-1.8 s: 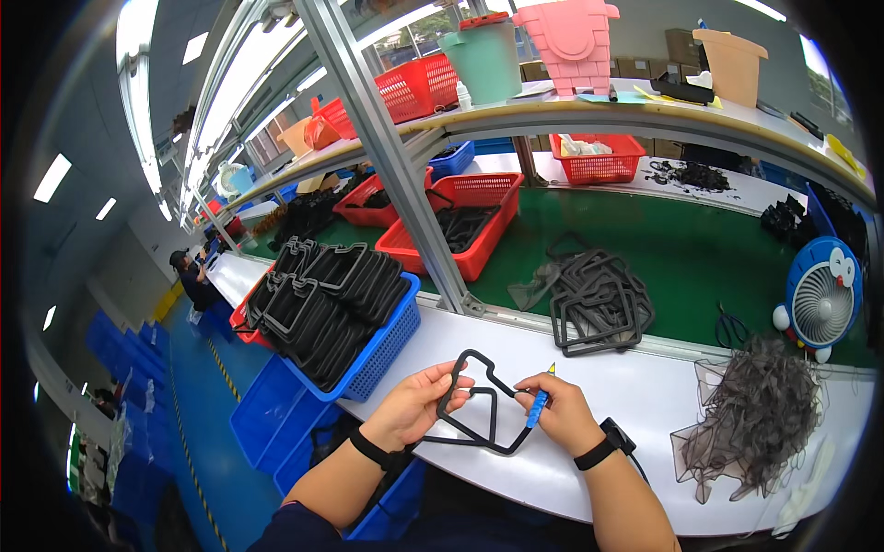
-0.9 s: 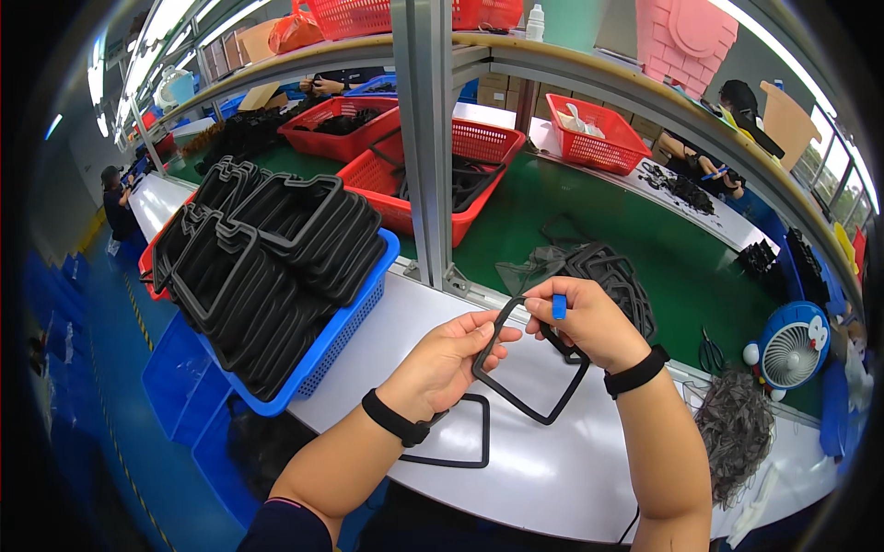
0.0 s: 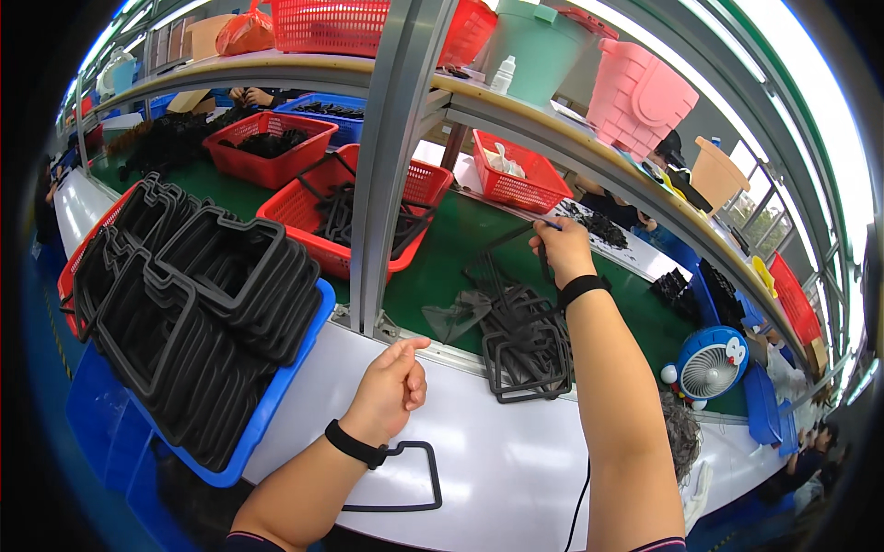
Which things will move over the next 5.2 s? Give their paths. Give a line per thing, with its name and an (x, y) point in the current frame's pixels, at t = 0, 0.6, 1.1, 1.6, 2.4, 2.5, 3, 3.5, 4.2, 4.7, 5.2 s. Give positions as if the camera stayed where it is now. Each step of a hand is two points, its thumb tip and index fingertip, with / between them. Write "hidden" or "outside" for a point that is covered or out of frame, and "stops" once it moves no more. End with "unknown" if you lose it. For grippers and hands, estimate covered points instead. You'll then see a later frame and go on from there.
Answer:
black notched rubber gasket: (519, 273) (528, 264) (525, 258) (500, 259) (592, 448) stops
black notched rubber gasket: (528, 366) (528, 366) (528, 366) (528, 366) (528, 366) (528, 366) (511, 378) (479, 474) (496, 496) (497, 496) (469, 527)
blue-handled trimming knife: (548, 225) (545, 212) (545, 199) (522, 198) (644, 375) (609, 399) (493, 420) outside outside outside (671, 436)
left hand: (408, 346)/(426, 345) (471, 417)/(484, 355) (468, 392)/(491, 366) (464, 394)/(486, 363) (427, 364)/(445, 358) (421, 362)/(438, 357) (446, 393)/(450, 395) (441, 500)/(444, 475) (452, 521)/(454, 496) (452, 523)/(456, 498) (419, 542)/(425, 529)
right hand: (535, 222)/(533, 227) (535, 213)/(538, 215) (530, 201)/(534, 206) (506, 199)/(509, 201) (635, 361)/(641, 362) (597, 378)/(600, 380) (487, 409)/(494, 400) (473, 537)/(487, 507) outside/(477, 548) (466, 551)/(473, 547) (670, 429)/(674, 429)

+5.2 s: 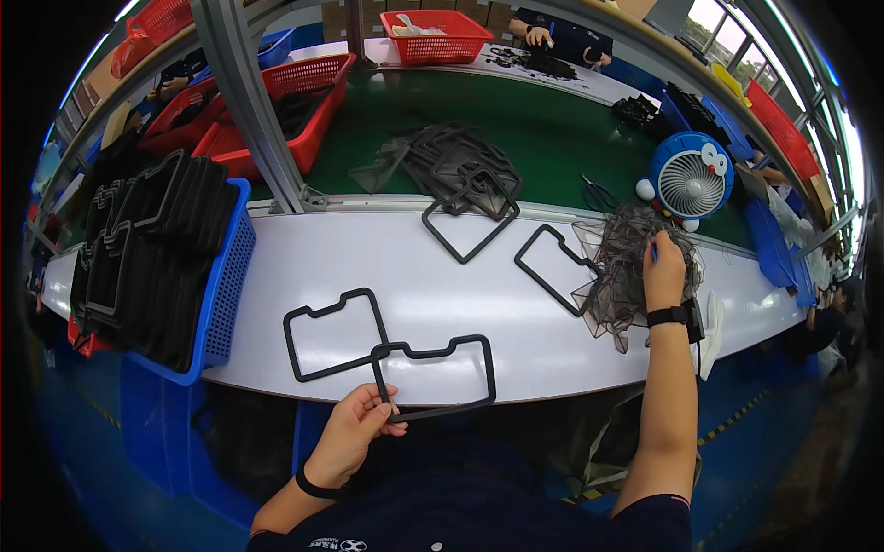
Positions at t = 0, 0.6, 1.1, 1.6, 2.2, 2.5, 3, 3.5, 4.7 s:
black notched rubber gasket: (434, 377) (440, 382) (401, 404) (440, 411) (458, 402) (449, 436) (468, 417) (450, 400) (456, 388)
blue-handled trimming knife: (653, 253) (512, 362) (431, 416) (494, 422) (509, 421) (489, 448) (492, 432) (516, 422) (587, 382)
left hand: (387, 404)/(395, 390) (394, 410)/(395, 389) (379, 393)/(382, 388) (414, 409)/(404, 364) (388, 398)/(387, 366) (418, 422)/(419, 424) (440, 409)/(455, 387) (389, 376)/(389, 364) (395, 385)/(407, 379)
right hand: (650, 244)/(655, 243) (488, 364)/(497, 327) (416, 411)/(434, 401) (463, 423)/(479, 410) (478, 419)/(489, 403) (460, 442)/(472, 423) (469, 425)/(485, 410) (487, 419)/(500, 401) (568, 354)/(569, 358)

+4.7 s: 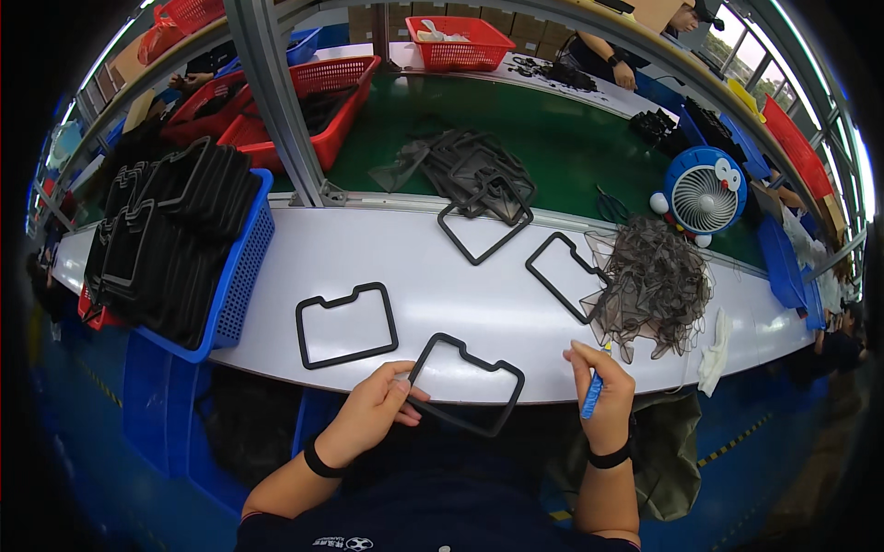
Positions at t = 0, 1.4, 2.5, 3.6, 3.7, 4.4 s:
black notched rubber gasket: (464, 385) (458, 378) (487, 383) stops
blue-handled trimming knife: (594, 389) (464, 334) (624, 415) (704, 364) (707, 365) (696, 380)
white cloth glove: (714, 355) (714, 355) (714, 355) (713, 338) (715, 338) (690, 319)
left hand: (405, 378)/(416, 373) (418, 380)/(424, 369) (427, 401)/(447, 341) (541, 451)/(580, 418) (550, 451)/(588, 418) (646, 357)/(637, 305)
right hand: (577, 360)/(577, 364) (458, 329)/(450, 318) (616, 397)/(624, 382) (703, 353)/(713, 361) (704, 352)/(715, 359) (683, 361)/(703, 355)

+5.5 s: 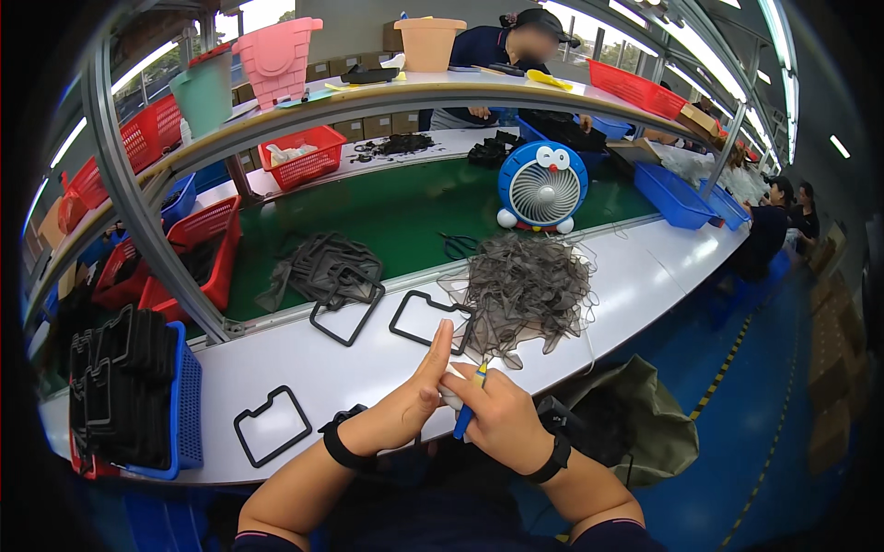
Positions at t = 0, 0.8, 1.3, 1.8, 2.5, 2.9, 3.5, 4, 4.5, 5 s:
black notched rubber gasket: (371, 433) (371, 433) (371, 433) (371, 433) (371, 433) (371, 433) (371, 433) (358, 444) (336, 434) (319, 444)
blue-handled trimming knife: (468, 408) (480, 437) (424, 472) (433, 452) (535, 405) (638, 294) (539, 383) (448, 461) (356, 423) (385, 446)
white cloth glove: (453, 395) (457, 451) (401, 470) (419, 451) (519, 414) (620, 327) stops
left hand: (431, 407)/(446, 326) (357, 335)/(431, 313) (374, 327)/(450, 338) (368, 337)/(423, 321) (322, 348)/(370, 334) (352, 461)/(350, 400) (330, 535)/(336, 516) (357, 528)/(367, 506) (347, 445)/(334, 426) (346, 454)/(343, 450)
right hand: (468, 408)/(444, 375) (458, 452)/(431, 411) (414, 483)/(379, 454) (422, 464)/(392, 428) (513, 419)/(495, 375) (624, 291)/(643, 278) (519, 359)/(518, 353) (422, 458)/(440, 453) (348, 426)/(335, 410) (362, 453)/(361, 443)

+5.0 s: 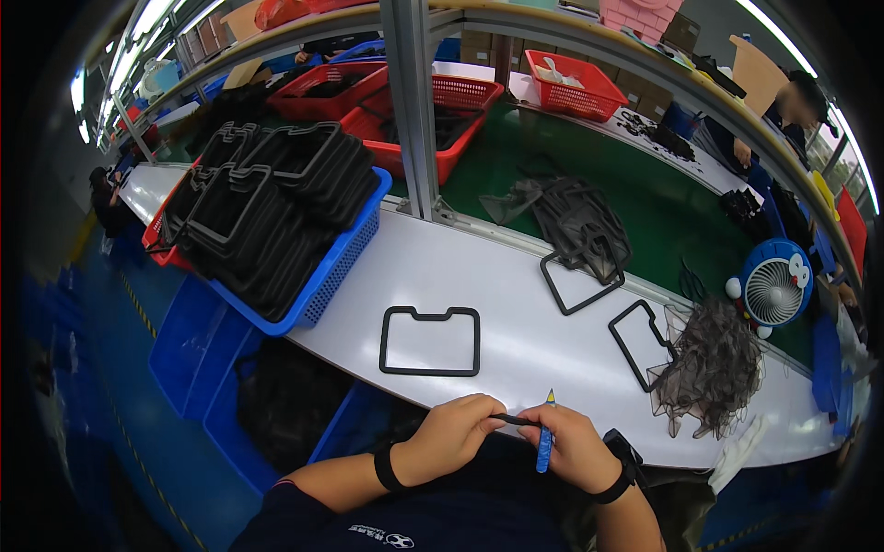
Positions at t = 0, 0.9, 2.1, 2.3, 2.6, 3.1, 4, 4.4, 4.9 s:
black notched rubber gasket: (511, 421) (539, 450) (529, 434) (542, 440) (536, 453) (534, 420) (529, 431) stops
blue-handled trimming knife: (546, 440) (602, 482) (593, 474) (589, 479) (574, 482) (652, 454) (522, 392) (564, 380) (634, 462)
left hand: (499, 422)/(498, 416) (509, 435)/(497, 428) (466, 402)/(459, 410) (504, 424)/(497, 404) (512, 448)/(499, 439) (486, 418)/(497, 417) (484, 429)/(494, 430) (482, 427)/(492, 432) (487, 440)/(493, 439)
right hand: (518, 433)/(523, 422) (572, 466)/(580, 462) (568, 464)/(577, 444) (562, 467)/(574, 447) (546, 476)/(556, 456) (648, 424)/(641, 438) (506, 393)/(517, 385) (566, 374)/(566, 369) (623, 439)/(626, 437)

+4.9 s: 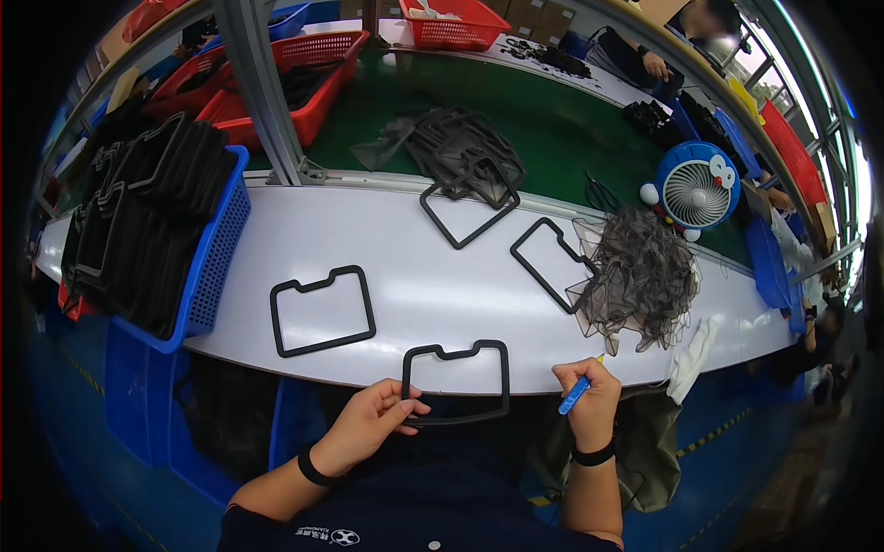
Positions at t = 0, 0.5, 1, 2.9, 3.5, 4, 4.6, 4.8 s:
black notched rubber gasket: (456, 382) (457, 380) (456, 411) (324, 310) stops
black notched rubber gasket: (468, 208) (468, 208) (468, 208) (468, 208) (453, 283) (421, 352) (412, 383) (399, 383)
blue-handled trimming knife: (577, 391) (542, 392) (560, 424) (392, 296) (482, 351) (472, 317) (510, 400) (501, 397)
left hand: (410, 401)/(418, 397) (413, 403)/(420, 394) (394, 397)/(403, 389) (288, 327)/(277, 344) (413, 385)/(421, 353) (405, 392)/(410, 370) (360, 364)/(361, 348) (350, 369)/(345, 352)
right hand: (558, 368)/(561, 366) (522, 381)/(534, 363) (523, 423)/(515, 411) (372, 301)/(382, 254) (455, 333)/(467, 323) (463, 316)/(470, 299) (484, 393)/(476, 402) (476, 390)/(467, 399)

